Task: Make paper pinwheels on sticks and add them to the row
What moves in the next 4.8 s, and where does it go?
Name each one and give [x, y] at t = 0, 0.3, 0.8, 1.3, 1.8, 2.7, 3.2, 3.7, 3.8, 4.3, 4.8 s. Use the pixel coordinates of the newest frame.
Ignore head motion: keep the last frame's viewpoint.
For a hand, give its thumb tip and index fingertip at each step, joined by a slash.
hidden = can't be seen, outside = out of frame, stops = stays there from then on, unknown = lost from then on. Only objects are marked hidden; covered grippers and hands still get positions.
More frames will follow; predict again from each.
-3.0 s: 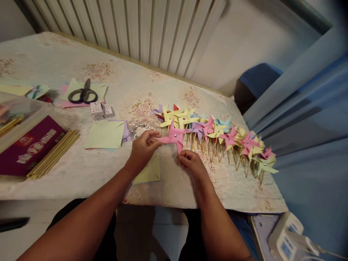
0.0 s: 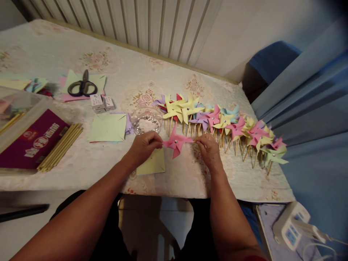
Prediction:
pink paper pinwheel on a stick: [176, 143] [176, 142] [183, 131] [189, 120] [187, 120] [179, 121] stops
left hand: [161, 143]/[161, 145] [161, 142]/[161, 142] [164, 136]/[162, 136] [178, 148]/[177, 149] stops
right hand: [197, 141]/[192, 142] [197, 141]/[192, 142] [198, 140]/[196, 140] [191, 140]/[191, 140] [185, 143]/[186, 144] [179, 145]/[179, 144] stops

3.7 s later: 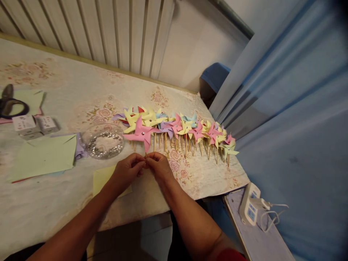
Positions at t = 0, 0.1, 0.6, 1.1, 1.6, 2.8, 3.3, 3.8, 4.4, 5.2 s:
pink paper pinwheel on a stick: [142, 134] [142, 134] [141, 135] [140, 135] [140, 135] [140, 135] [139, 136] [139, 136] [176, 125] [174, 127]
right hand: [145, 160]/[145, 159] [145, 160]/[145, 159] [144, 160]/[144, 160] [144, 160]/[145, 160] [144, 160]/[145, 160] [144, 160]/[144, 160] [144, 161]/[144, 161] [145, 160]/[145, 160] [172, 147]/[172, 146] [171, 148]/[170, 147]

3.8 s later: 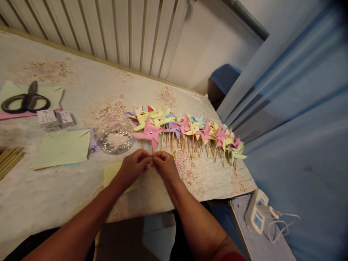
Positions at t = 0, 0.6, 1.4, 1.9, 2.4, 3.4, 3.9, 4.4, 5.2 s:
pink paper pinwheel on a stick: [151, 133] [187, 125] [185, 127] [172, 128] [159, 129] [148, 122] [147, 122] [144, 123] [143, 122]
left hand: [151, 159]/[149, 160] [150, 159]/[148, 160] [150, 159]/[148, 160] [150, 159]/[148, 159] [150, 161]/[149, 161] [144, 160]/[144, 160] [144, 160]/[144, 160] [144, 160]/[144, 160] [132, 158]/[133, 158]
right hand: [153, 158]/[152, 157] [180, 146]/[179, 146] [178, 147]/[177, 146] [170, 149]/[168, 148] [161, 152]/[159, 151] [149, 144]/[147, 145] [148, 143]/[146, 143] [148, 143]/[145, 143] [156, 156]/[153, 155]

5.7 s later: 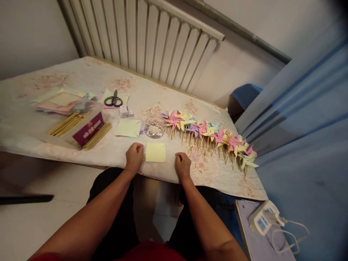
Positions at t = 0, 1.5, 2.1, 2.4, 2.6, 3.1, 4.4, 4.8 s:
left hand: [142, 148]/[142, 148] [159, 154]/[163, 149] [163, 155]/[164, 146] [163, 156]/[164, 147] [162, 157]/[163, 148] [159, 159]/[160, 149] [155, 158]/[155, 148] [153, 160]/[154, 150]
right hand: [179, 156]/[175, 156] [167, 164]/[160, 160] [169, 163]/[161, 158] [169, 163]/[161, 160] [169, 163]/[162, 160] [169, 163]/[162, 160] [166, 161]/[161, 155] [166, 161]/[161, 156]

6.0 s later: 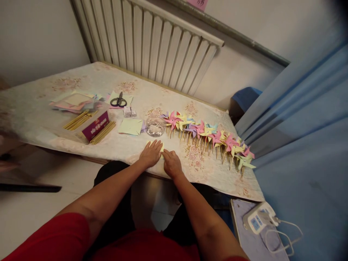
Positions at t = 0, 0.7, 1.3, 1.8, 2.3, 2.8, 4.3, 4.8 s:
left hand: [161, 152]/[163, 145] [161, 152]/[163, 145] [161, 151]/[163, 144] [162, 151]/[164, 144] [158, 153]/[158, 143] [151, 154]/[152, 145] stops

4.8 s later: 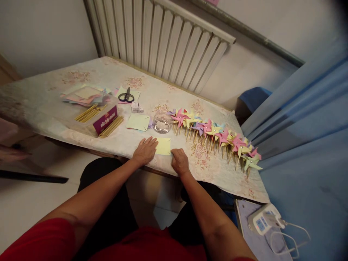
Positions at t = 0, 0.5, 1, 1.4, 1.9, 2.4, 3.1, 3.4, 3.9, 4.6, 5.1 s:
left hand: [155, 149]/[159, 143] [157, 147]/[159, 142] [158, 147]/[160, 143] [158, 147]/[160, 143] [155, 141]/[158, 139] [155, 147]/[158, 145] [157, 143]/[160, 143] [157, 143]/[160, 143] [157, 143]/[160, 143] [157, 143]/[160, 143] [156, 138]/[158, 138]
right hand: [176, 156]/[170, 153] [177, 151]/[172, 143] [173, 148]/[168, 142] [174, 147]/[170, 141] [179, 150]/[175, 147] [176, 150]/[174, 147] [174, 156]/[172, 149] [173, 155]/[171, 149] [174, 152]/[171, 148] [172, 148]/[169, 145] [174, 145]/[171, 143]

